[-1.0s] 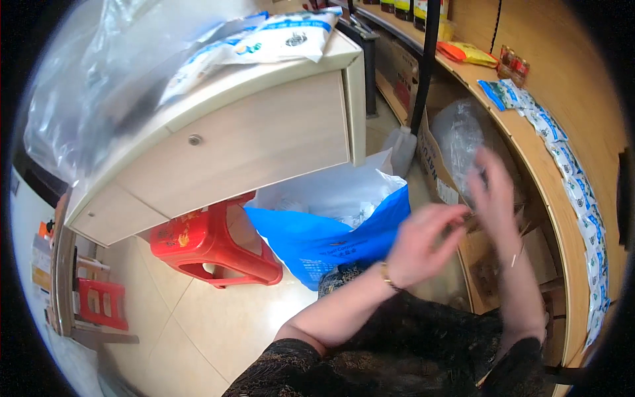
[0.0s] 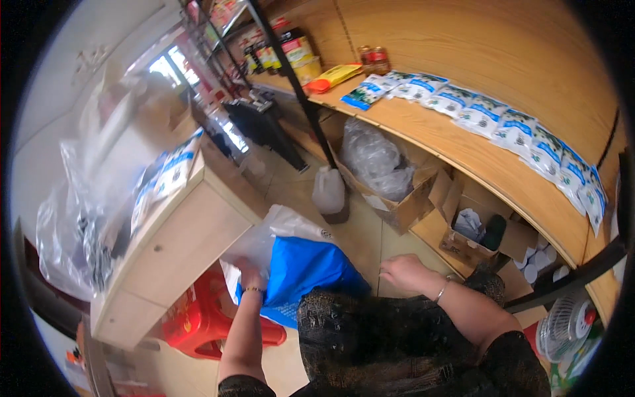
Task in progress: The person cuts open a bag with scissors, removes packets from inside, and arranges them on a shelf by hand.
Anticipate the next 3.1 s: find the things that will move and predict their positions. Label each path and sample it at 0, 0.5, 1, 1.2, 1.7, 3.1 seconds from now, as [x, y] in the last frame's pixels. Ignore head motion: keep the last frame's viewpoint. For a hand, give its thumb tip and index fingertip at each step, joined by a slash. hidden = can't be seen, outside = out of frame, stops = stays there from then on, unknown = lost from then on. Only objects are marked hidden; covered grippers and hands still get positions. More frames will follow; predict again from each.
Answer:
white and blue packet: hidden [251, 250] [391, 231] [383, 238] [378, 239] [387, 239]
left hand: [267, 262]/[263, 256] [264, 259]/[241, 250] [375, 222]/[373, 207] [372, 220]/[376, 218] [361, 218]/[365, 217] [370, 221]/[375, 216]
right hand: [392, 273]/[397, 268] [381, 274]/[380, 253] [401, 243]/[404, 208] [400, 243]/[401, 209] [404, 232]/[406, 230] [403, 217]/[404, 216]

